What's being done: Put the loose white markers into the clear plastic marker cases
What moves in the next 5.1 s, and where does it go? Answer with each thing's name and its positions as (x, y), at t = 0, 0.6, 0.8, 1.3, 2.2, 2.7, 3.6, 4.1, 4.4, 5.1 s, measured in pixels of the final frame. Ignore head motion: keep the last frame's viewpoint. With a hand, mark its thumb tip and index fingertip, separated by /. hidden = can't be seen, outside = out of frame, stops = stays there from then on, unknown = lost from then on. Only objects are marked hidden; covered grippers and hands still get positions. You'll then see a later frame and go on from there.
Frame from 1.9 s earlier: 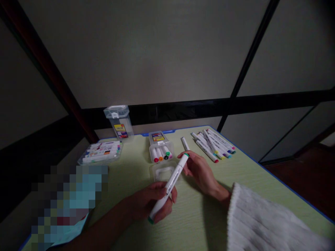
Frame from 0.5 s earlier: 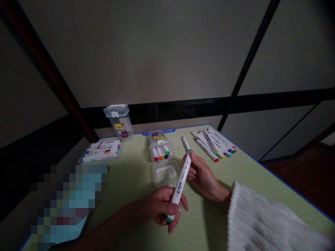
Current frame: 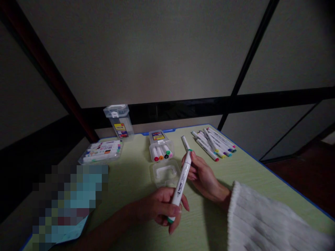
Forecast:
white marker with green ends: (181, 186) (180, 181) (179, 179) (178, 178) (179, 176) (178, 177) (175, 176) (172, 175) (175, 197) (171, 191)
left hand: (185, 211)/(186, 210) (182, 208)/(184, 203) (181, 207)/(185, 202) (182, 208)/(182, 204) (181, 207)/(184, 216) (180, 207)/(184, 215) (178, 205)/(189, 210) (181, 197)/(186, 210) (173, 183)/(176, 212) (171, 186)/(180, 212)
right hand: (189, 152)/(188, 165) (184, 156)/(176, 163) (180, 165)/(176, 169) (178, 172)/(173, 176) (179, 170)/(176, 179) (178, 175)/(171, 182) (177, 187)/(168, 187) (181, 177)/(171, 187) (186, 192)/(179, 189) (177, 162)/(185, 171)

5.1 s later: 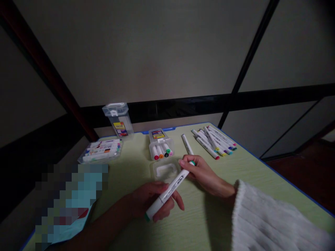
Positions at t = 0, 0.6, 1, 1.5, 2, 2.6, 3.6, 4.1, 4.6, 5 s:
white marker with green ends: (171, 190) (171, 189) (171, 189) (171, 188) (171, 185) (172, 186) (172, 183) stops
left hand: (171, 185)/(181, 211) (170, 183)/(190, 194) (169, 184)/(187, 195) (169, 184)/(185, 196) (170, 182)/(181, 200) (170, 183)/(180, 203) (169, 176)/(179, 201) stops
right hand: (177, 161)/(185, 170) (177, 160)/(185, 171) (176, 161)/(183, 168) (177, 163)/(182, 167) (178, 160)/(183, 164) (181, 159)/(185, 165) (182, 155)/(185, 165) (182, 157)/(186, 161) (184, 157)/(184, 156) (183, 155)/(186, 165)

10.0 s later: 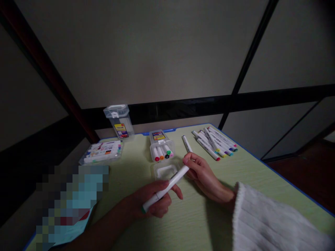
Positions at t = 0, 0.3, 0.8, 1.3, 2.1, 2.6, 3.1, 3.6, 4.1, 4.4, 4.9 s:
white marker with green ends: (169, 185) (166, 186) (168, 188) (173, 182) (176, 179) (176, 179) (176, 179) (177, 179) (179, 176) (181, 170) (181, 163)
left hand: (169, 181)/(180, 199) (169, 183)/(179, 200) (171, 183)/(181, 203) (170, 182)/(180, 200) (171, 183)/(176, 198) (171, 185)/(177, 198) (173, 186)/(177, 198) (172, 188)/(177, 203) (172, 188)/(177, 205) stops
right hand: (182, 158)/(186, 165) (182, 160)/(183, 163) (182, 157)/(187, 168) (186, 156)/(192, 162) (190, 152)/(194, 159) (190, 153)/(195, 161) (190, 153)/(194, 159) (197, 148)/(183, 163) (200, 148)/(185, 163) (203, 146)/(189, 157) (204, 145)/(191, 153)

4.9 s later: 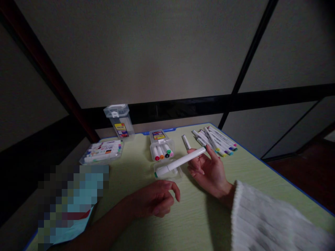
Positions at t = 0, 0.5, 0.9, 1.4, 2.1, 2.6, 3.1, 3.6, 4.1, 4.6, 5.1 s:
white marker with green ends: (181, 162) (180, 156) (178, 155) (177, 157) (184, 153) (178, 153) (176, 156) (172, 156) (169, 157) stops
right hand: (204, 144)/(190, 152) (203, 145)/(190, 149) (202, 146)/(188, 150) (199, 151)/(185, 151) (207, 145)/(193, 150) (196, 154)/(183, 151) (185, 168)/(175, 157) (178, 171)/(171, 161) (178, 170)/(168, 160) (177, 171)/(166, 158) (177, 174)/(179, 168)

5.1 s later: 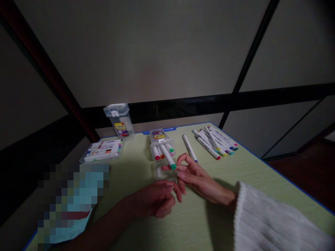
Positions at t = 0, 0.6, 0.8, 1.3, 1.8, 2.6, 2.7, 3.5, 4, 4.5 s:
white marker with green ends: (168, 156) (166, 155) (165, 155) (164, 152) (163, 150) stops
right hand: (177, 174)/(180, 168) (176, 178)/(172, 174) (176, 178)/(168, 172) (175, 178)/(167, 166) (176, 179)/(167, 163) (177, 178)/(168, 157) (177, 178)/(168, 158) (180, 170)/(182, 172) (191, 153)/(193, 156) (204, 144)/(201, 145)

